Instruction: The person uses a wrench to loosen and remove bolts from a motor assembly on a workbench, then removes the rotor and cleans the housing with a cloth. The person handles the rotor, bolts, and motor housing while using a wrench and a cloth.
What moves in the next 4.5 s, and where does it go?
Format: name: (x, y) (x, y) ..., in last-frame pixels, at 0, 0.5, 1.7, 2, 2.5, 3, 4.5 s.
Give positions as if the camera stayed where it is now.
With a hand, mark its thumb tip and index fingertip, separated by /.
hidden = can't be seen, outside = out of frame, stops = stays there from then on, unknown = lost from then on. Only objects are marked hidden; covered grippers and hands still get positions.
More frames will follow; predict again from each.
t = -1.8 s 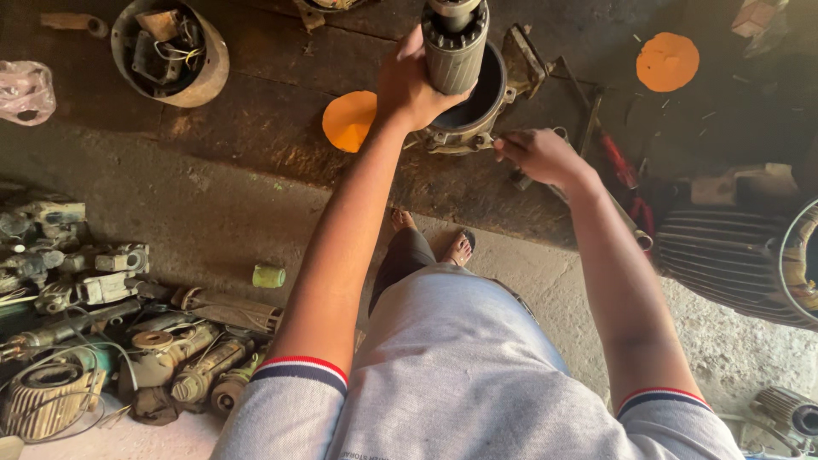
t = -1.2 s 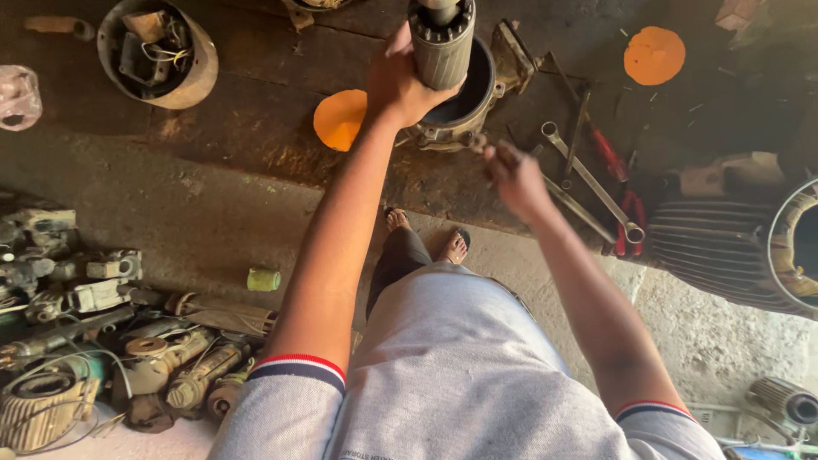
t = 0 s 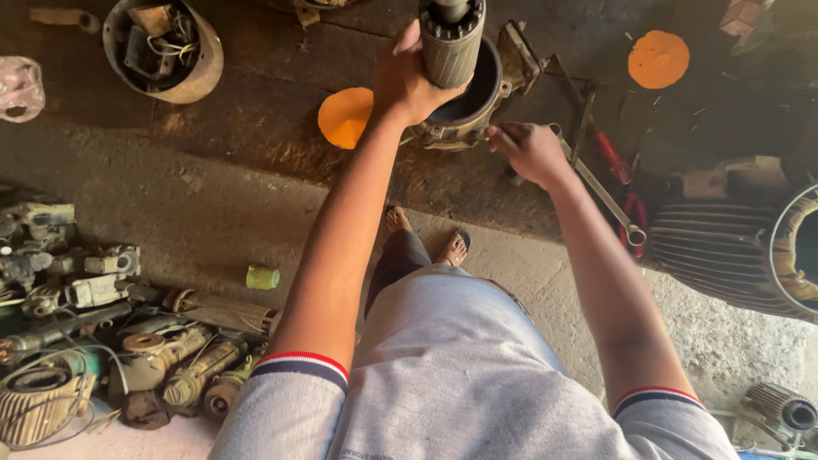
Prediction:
small open-end wrench: (511, 141) (506, 135) (503, 139) (433, 160) (504, 147) (490, 154) (438, 159)
right hand: (492, 129)/(493, 138) (488, 134)/(491, 141) (488, 140)/(486, 139) (456, 141)/(442, 145) (497, 140)/(500, 138) (482, 150)/(477, 164) (449, 148)/(432, 153)

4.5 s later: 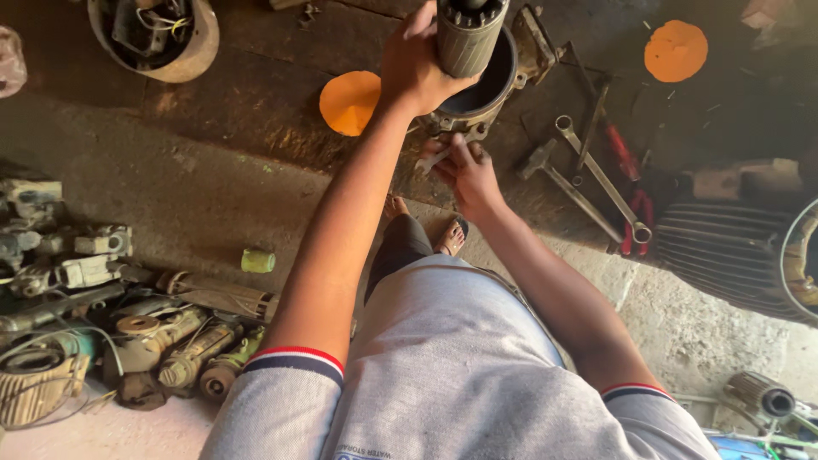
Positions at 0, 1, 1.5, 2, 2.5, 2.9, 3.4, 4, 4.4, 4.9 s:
small open-end wrench: (446, 151) (474, 152) (463, 173) (516, 124) (414, 164) (516, 136) (492, 153) (506, 153) (506, 133) (498, 150)
right hand: (457, 140)/(440, 145) (480, 136)/(467, 146) (466, 175)/(463, 169) (502, 119)/(499, 118) (426, 151)/(420, 159) (507, 136)/(508, 134) (488, 135)/(476, 152) (492, 143)/(491, 152) (486, 136)/(485, 130) (488, 123)/(489, 144)

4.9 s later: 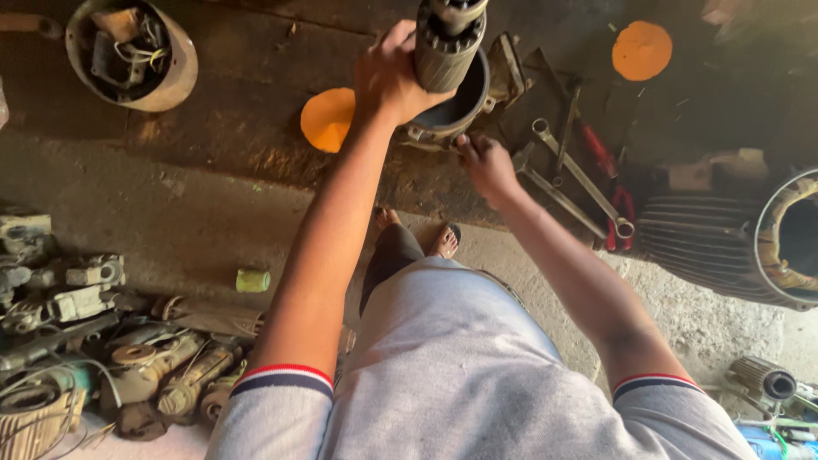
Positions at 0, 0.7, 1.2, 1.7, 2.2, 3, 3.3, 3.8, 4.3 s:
motor rotor with end housing: (447, 77) (434, 64) (437, 53) (453, 65) (472, 81) (492, 66) (493, 68) (490, 64) (477, 60)
small open-end wrench: (474, 153) (520, 131) (548, 128) stops
dark slim ring wrench: (565, 130) (585, 121) (594, 117) (569, 124) (541, 131) (501, 194) (563, 158) (585, 147) (570, 131)
left hand: (454, 86)/(435, 36) (448, 80)/(430, 52) (458, 67)/(430, 30) (465, 85)/(453, 25) (477, 83)/(458, 40) (496, 71)/(473, 24) (497, 78)/(477, 30) (494, 68)/(475, 22) (488, 66)/(467, 26)
right hand: (464, 129)/(467, 149) (498, 146)/(512, 115) (556, 127)/(566, 118) (571, 147)/(583, 126) (529, 130)/(534, 126) (494, 193)/(500, 189) (560, 158)/(561, 158) (580, 153)/(581, 137) (560, 147)/(564, 131)

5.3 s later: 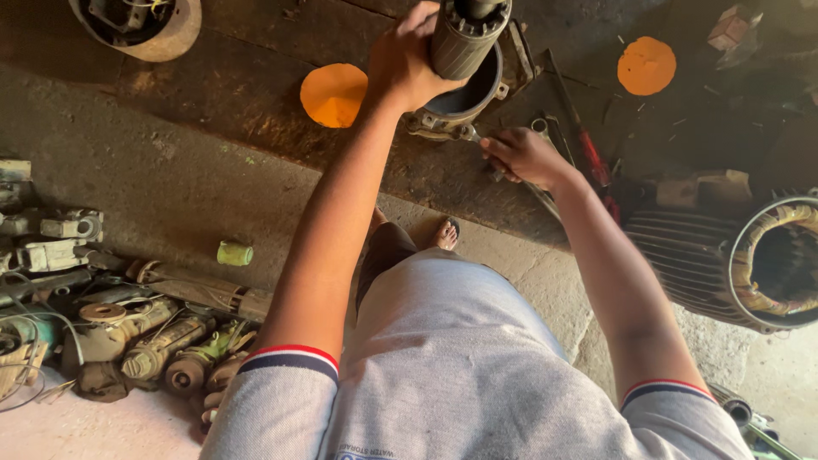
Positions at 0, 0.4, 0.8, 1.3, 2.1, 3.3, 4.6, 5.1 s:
motor rotor with end housing: (463, 64) (461, 74) (462, 70) (442, 70) (472, 72) (477, 81) stops
small open-end wrench: (488, 147) (485, 154) (475, 158) (501, 180) (510, 127) (495, 180) (524, 145) (524, 145)
dark slim ring wrench: (566, 148) (566, 148) (566, 148) (566, 148) (566, 148) (566, 148) (571, 126) (558, 89)
left hand: (462, 75)/(448, 24) (462, 77)/outside (464, 77)/(437, 16) (457, 68)/(416, 0) (485, 85)/(468, 9) (488, 89)/(481, 17) (488, 90)/(475, 18) (491, 91)/(474, 22)
right hand: (482, 144)/(486, 156) (479, 144)/(493, 163) (489, 147)/(486, 172) (501, 178)/(498, 185) (493, 134)/(494, 128) (492, 178)/(497, 174) (553, 119)/(563, 122) (547, 86)/(555, 76)

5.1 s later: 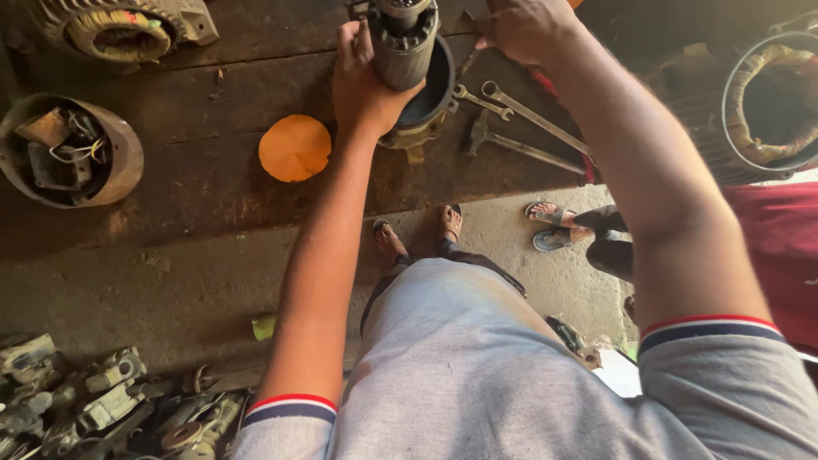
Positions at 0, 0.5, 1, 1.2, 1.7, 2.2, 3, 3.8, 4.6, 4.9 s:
dark slim ring wrench: (483, 45) (482, 53) (509, 117) (507, 139) (490, 107) (492, 105) (527, 81) (533, 129) (515, 82) (512, 80)
left hand: (420, 78)/(372, 23) (422, 76)/(373, 21) (418, 75)/(362, 11) (417, 75)/(361, 9) (418, 70)/(368, 15) (415, 66)/(363, 15) (420, 80)/(368, 18) (436, 94)/(363, 81) (381, 150)/(320, 86) (387, 149)/(321, 92)
right hand: (472, 44)/(475, 30) (474, 48)/(478, 36) (479, 102)/(484, 107) (477, 130)/(490, 142) (473, 113)/(488, 111) (467, 117)/(484, 94) (499, 77)/(512, 78) (516, 121)/(528, 125) (490, 92)/(518, 77) (491, 90)/(517, 76)

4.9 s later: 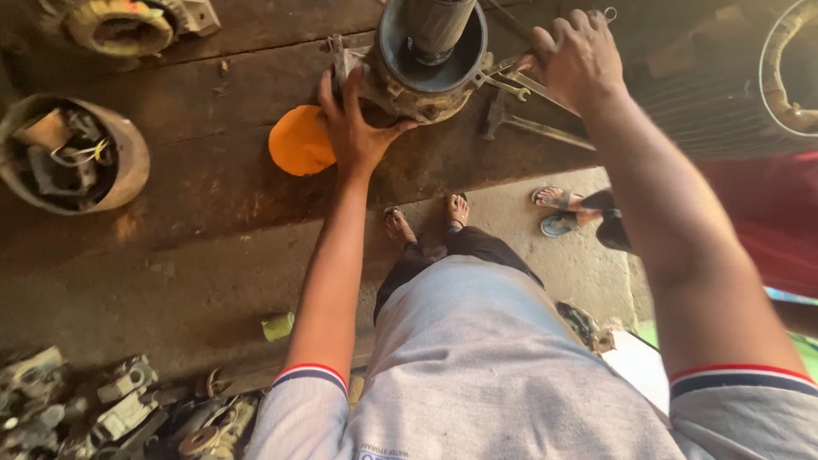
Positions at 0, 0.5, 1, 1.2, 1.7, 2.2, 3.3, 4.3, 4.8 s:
motor rotor with end housing: (432, 47) (441, 34) (448, 35) (450, 31) (472, 40) (488, 50) (499, 45) (502, 43) (506, 46)
dark slim ring wrench: (543, 51) (551, 53) (571, 48) (579, 46) (585, 54) (582, 59) (588, 58) (587, 53) hidden
left hand: (418, 126)/(353, 68) (415, 120)/(351, 59) outside outside outside outside outside outside outside
right hand: (522, 62)/(549, 46) (516, 64)/(539, 44) (545, 34)/(563, 47) (596, 26)/(594, 33) (583, 66)/(603, 49) (583, 67)/(603, 48) (589, 66)/(601, 55) (591, 66)/(606, 50) (590, 68)/(600, 61)

